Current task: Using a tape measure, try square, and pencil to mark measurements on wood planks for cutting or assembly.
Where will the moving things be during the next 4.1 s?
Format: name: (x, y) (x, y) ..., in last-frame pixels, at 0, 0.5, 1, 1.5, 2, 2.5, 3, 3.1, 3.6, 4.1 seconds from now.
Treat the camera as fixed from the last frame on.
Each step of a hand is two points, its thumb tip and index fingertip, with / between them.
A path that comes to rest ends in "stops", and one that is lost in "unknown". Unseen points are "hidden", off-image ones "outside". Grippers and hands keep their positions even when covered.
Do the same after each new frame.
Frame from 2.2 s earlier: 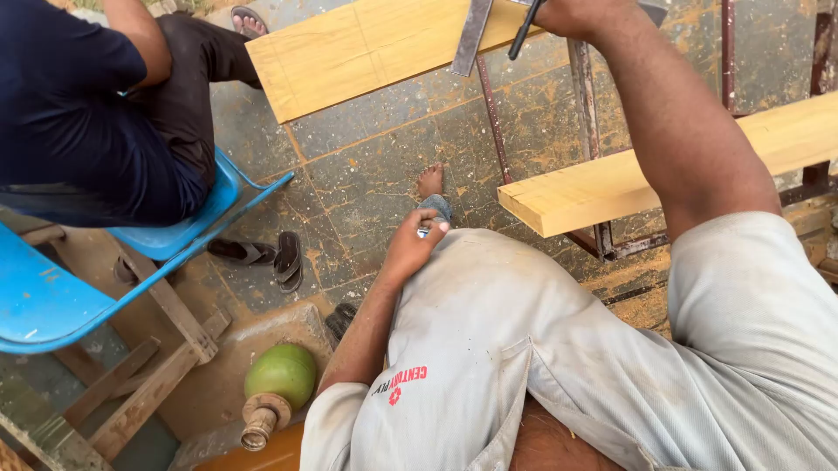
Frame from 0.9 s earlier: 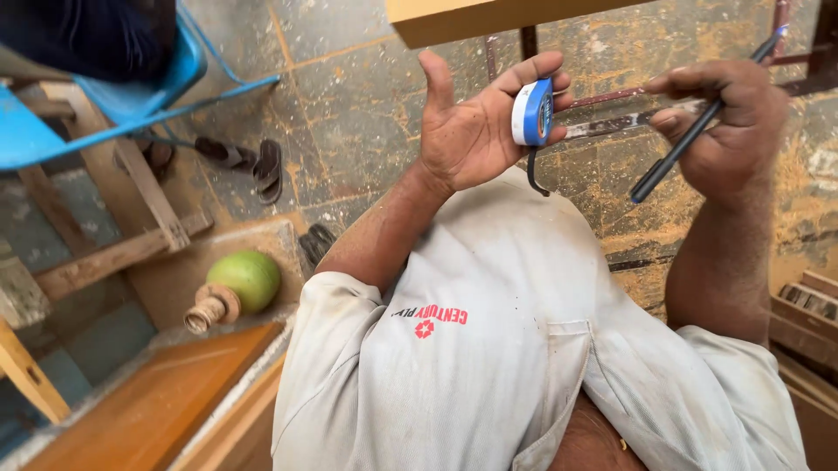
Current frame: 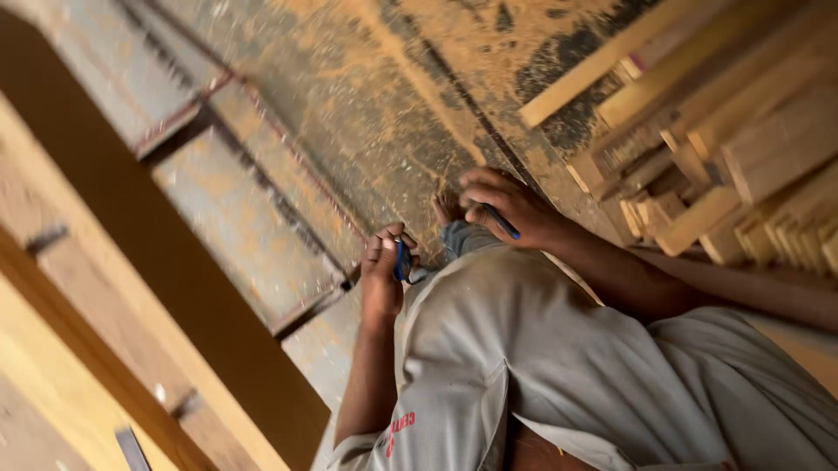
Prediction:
blue and white tape measure: (401, 260) (462, 147) (523, 35) outside outside hidden hidden hidden hidden hidden
black pen with blue end: (498, 220) (559, 173) (516, 5) outside outside outside outside outside outside outside
left hand: (384, 240)/(400, 227) (586, 178)/(577, 163) outside outside outside outside outside outside outside outside
right hand: (468, 215)/(467, 197) (584, 190)/(589, 185) (636, 51)/(635, 53) outside outside outside outside outside outside outside

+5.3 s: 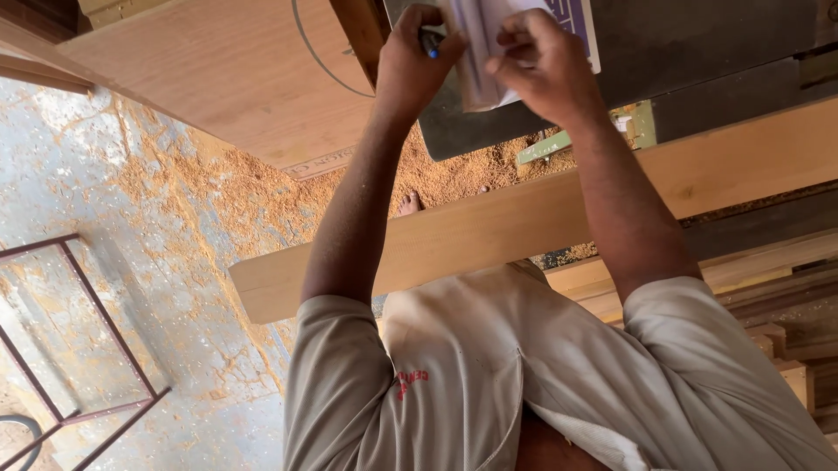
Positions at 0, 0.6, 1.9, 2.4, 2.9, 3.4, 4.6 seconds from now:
black pen with blue end: (428, 43) (446, 36) (367, 83) (373, 89) (381, 76) (382, 83) (411, 69)
paper notebook: (504, 50) (521, 52) (478, 69) (478, 72) (485, 68) (487, 68) (504, 66)
left hand: (461, 38)/(441, 22) (480, 32)/(466, 19) (392, 75)/(389, 63) (391, 83)/(386, 72) (404, 63)/(400, 54) (403, 79)/(397, 65) (436, 46)/(434, 43)
right hand: (488, 64)/(505, 29) (485, 83)/(514, 21) (568, 53)/(577, 30) (560, 51)/(573, 25) (549, 46)/(576, 8) (493, 51)/(477, 44) (451, 126)/(463, 80)

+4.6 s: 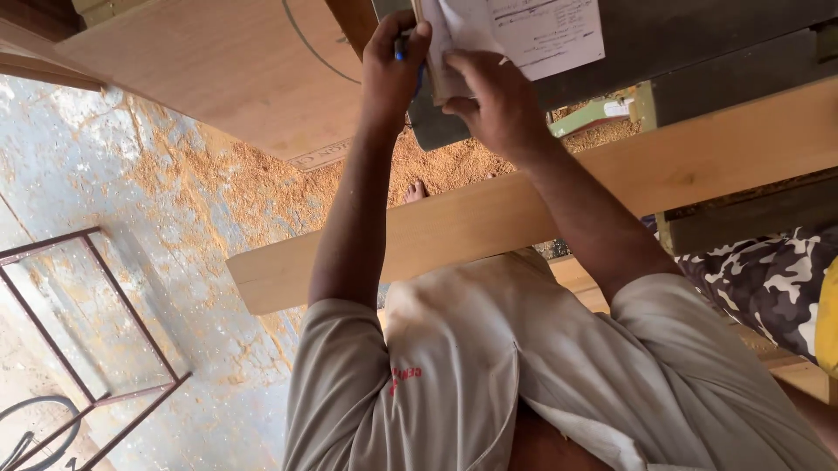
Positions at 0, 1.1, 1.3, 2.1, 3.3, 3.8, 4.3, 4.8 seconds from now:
black pen with blue end: (401, 48) (381, 57) (384, 61) (482, 64) (396, 94) (390, 87) (376, 67) (416, 185)
paper notebook: (498, 42) (499, 43) (500, 45) (495, 42) (493, 30) (488, 21) (472, 11) outside
left hand: (425, 23)/(424, 19) (402, 42)/(401, 40) (397, 50)/(393, 47) (483, 99)/(485, 82) (415, 87)/(399, 84) (410, 81)/(400, 80) (399, 59)/(385, 55) (465, 163)/(477, 163)
right hand: (441, 108)/(449, 58) (602, 24)/(613, 14) (606, 27)/(620, 10) (543, 59)/(509, 41) (506, 76)/(480, 36) (496, 75)/(480, 33) (457, 92)/(454, 29) (529, 31)/(550, 19)

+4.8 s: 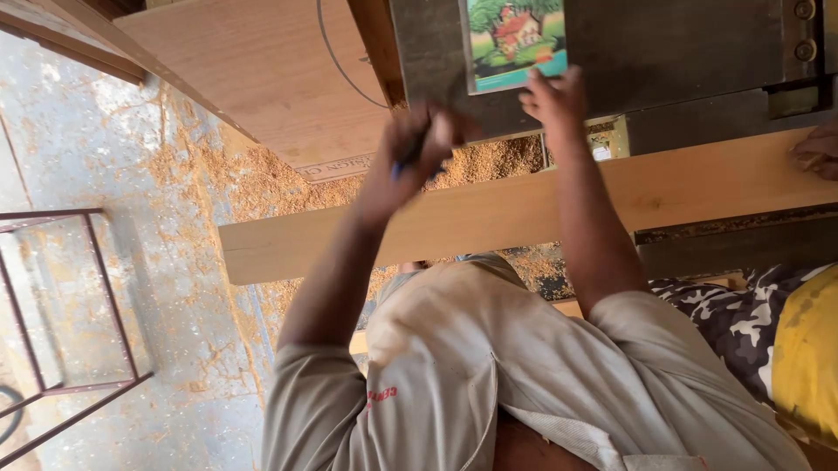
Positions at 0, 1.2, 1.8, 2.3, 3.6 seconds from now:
black pen with blue end: (410, 150) (1, 450) outside outside outside
left hand: (455, 133)/(466, 142) outside outside outside outside
right hand: (529, 71)/(548, 68) (8, 335)/(7, 333) outside outside outside

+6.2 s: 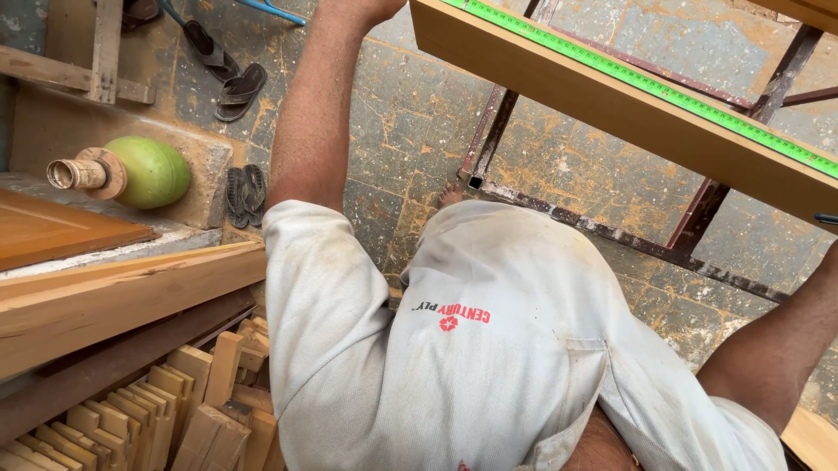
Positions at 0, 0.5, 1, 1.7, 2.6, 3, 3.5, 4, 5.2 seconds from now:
blue and white tape measure: hidden hidden outside outside outside (423, 57) (401, 232) hidden hidden
black pen with blue end: hidden hidden (827, 195) outside outside outside outside outside outside

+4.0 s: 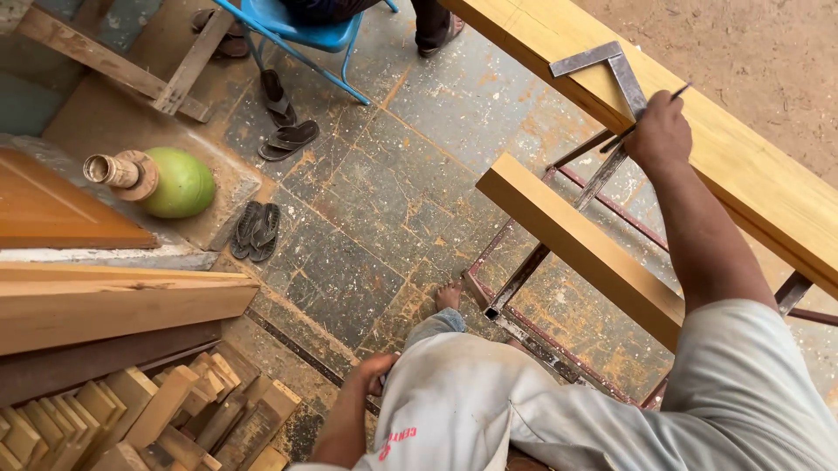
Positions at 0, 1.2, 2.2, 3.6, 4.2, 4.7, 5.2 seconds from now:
black pen with blue end: (642, 120) outside outside outside outside outside outside
metal try square: (619, 68) outside outside outside outside outside outside
left hand: (402, 360)/(402, 367) outside outside outside outside unknown
right hand: (632, 132)/(658, 110) outside outside outside outside outside outside

